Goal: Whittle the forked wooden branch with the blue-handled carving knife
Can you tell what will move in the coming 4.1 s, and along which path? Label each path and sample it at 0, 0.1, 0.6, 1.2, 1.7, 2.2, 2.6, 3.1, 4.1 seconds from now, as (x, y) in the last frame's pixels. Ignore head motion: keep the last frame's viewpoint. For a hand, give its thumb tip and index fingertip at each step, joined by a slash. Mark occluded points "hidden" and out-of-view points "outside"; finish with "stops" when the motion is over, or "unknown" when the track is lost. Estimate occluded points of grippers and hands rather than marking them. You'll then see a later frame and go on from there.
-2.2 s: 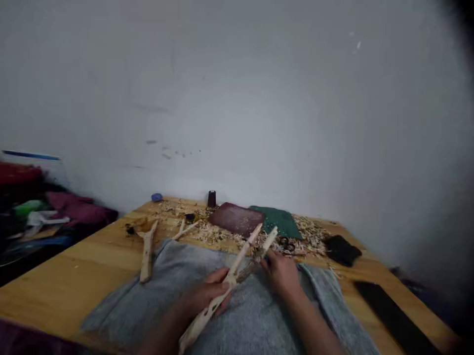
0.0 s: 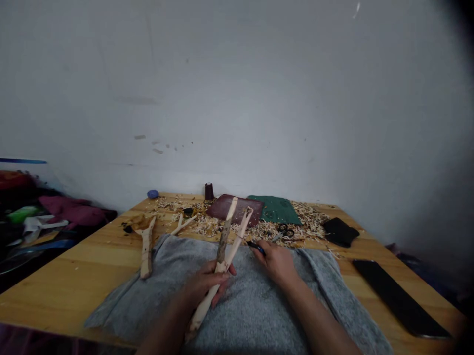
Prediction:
blue-handled carving knife: (262, 251) (263, 250) (270, 242) (269, 239) (264, 241) (255, 261) (257, 260) (266, 243) (268, 240)
left hand: (229, 275)/(234, 274) (229, 274)/(236, 273) (228, 266)/(236, 253) (224, 268)/(237, 257) (220, 264)/(232, 253) (221, 266)/(230, 248) (224, 268)/(230, 250) (227, 273)/(233, 253) (212, 253)/(221, 275)
right hand: (254, 249)/(257, 248) (256, 247)/(257, 243) (264, 239)/(264, 234) (265, 239)/(263, 235) (261, 242)/(258, 236) (244, 262)/(244, 260) (246, 260)/(246, 257) (262, 243)/(261, 241) (265, 240)/(261, 233)

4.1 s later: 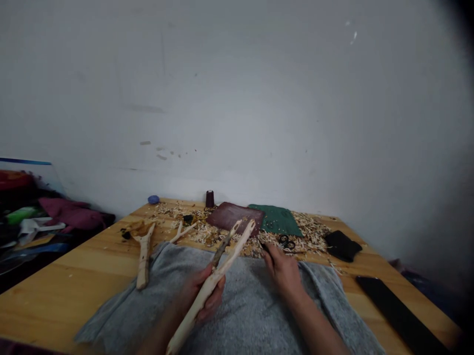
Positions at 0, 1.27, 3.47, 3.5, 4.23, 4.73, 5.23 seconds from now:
long forked wooden branch: (213, 281) (217, 287) (223, 287) (223, 287) (223, 289) (222, 288) (225, 298)
blue-handled carving knife: (269, 252) (258, 260) (273, 267) (274, 267) (263, 263) (260, 264) (264, 270)
left hand: (212, 265)/(220, 288) (226, 273)/(234, 264) (237, 289)/(226, 298) (237, 289)/(226, 298) (238, 290)/(230, 299) (236, 286)/(228, 298) unknown
right hand: (266, 252)/(261, 244) (255, 262)/(251, 254) (278, 260)/(269, 245) (279, 259)/(269, 245) (260, 265)/(252, 250) (259, 264)/(252, 255) (254, 270)/(244, 257)

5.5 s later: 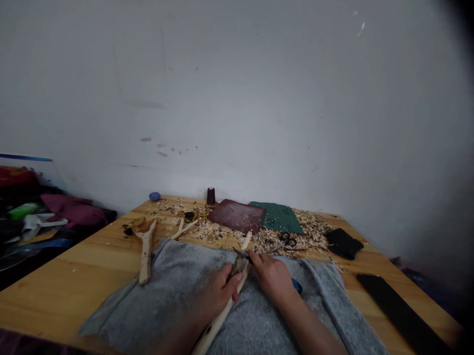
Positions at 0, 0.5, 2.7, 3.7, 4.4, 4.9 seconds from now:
left hand: (240, 273)/(238, 284) (237, 274)/(235, 285) (237, 280)/(237, 283) (237, 282)/(234, 284) (237, 283)/(235, 283) (240, 286)/(238, 285)

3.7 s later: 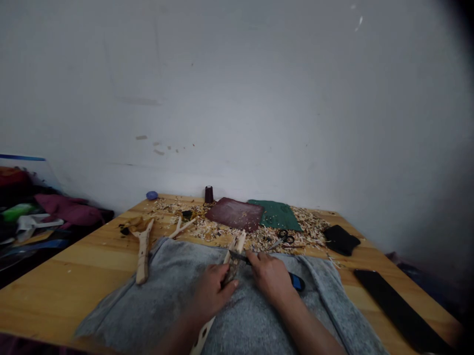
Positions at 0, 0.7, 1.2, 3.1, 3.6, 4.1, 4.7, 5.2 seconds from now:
long forked wooden branch: (218, 294) (218, 295) (220, 297) (223, 296) (222, 298) (222, 301) (221, 305) (219, 307)
right hand: (257, 266)/(247, 253) (255, 264)/(247, 252) (254, 261)/(248, 252) (266, 257)/(259, 249) (255, 267)/(248, 259) (256, 267)/(247, 257) (256, 264)/(249, 256) (261, 261)/(254, 250)

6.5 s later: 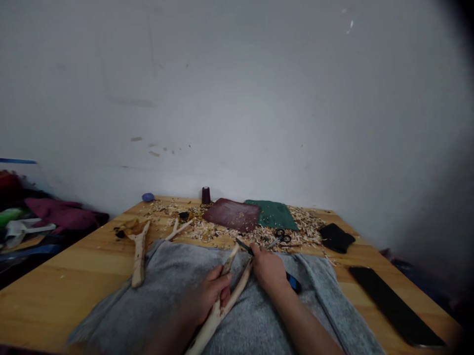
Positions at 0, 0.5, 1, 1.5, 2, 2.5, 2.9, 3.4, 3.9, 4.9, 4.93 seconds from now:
blue-handled carving knife: (268, 264) (260, 273) (260, 273) (261, 270) (261, 275) (261, 269) (263, 272) (260, 277) (258, 274) stops
right hand: (259, 257)/(252, 247) (250, 270)/(243, 263) (252, 267)/(244, 261) (253, 265)/(244, 253) (250, 271)/(243, 267) (252, 262)/(245, 255) (252, 265)/(247, 258) (249, 272)/(243, 270) (248, 266)/(242, 263) stops

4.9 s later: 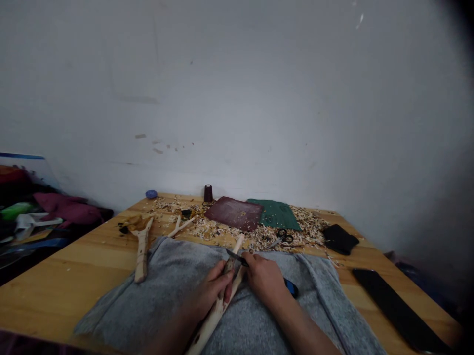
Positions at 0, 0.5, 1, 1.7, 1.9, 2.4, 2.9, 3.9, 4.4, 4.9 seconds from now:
long forked wooden branch: (220, 303) (220, 299) (221, 300) (221, 297) (222, 298) (222, 299) hidden (222, 297) (228, 295) (219, 295)
blue-handled carving knife: (261, 271) (263, 273) (262, 265) (264, 273) (264, 274) (262, 272) (265, 268) (262, 268) (283, 260) (275, 261)
right hand: (251, 267)/(244, 258) (254, 269)/(245, 262) (253, 259)/(247, 252) (252, 268)/(243, 260) (254, 269)/(244, 261) (253, 264)/(246, 256) (255, 262)/(247, 250) (253, 261)/(245, 253) (271, 248)/(265, 237) (267, 253)/(263, 241)

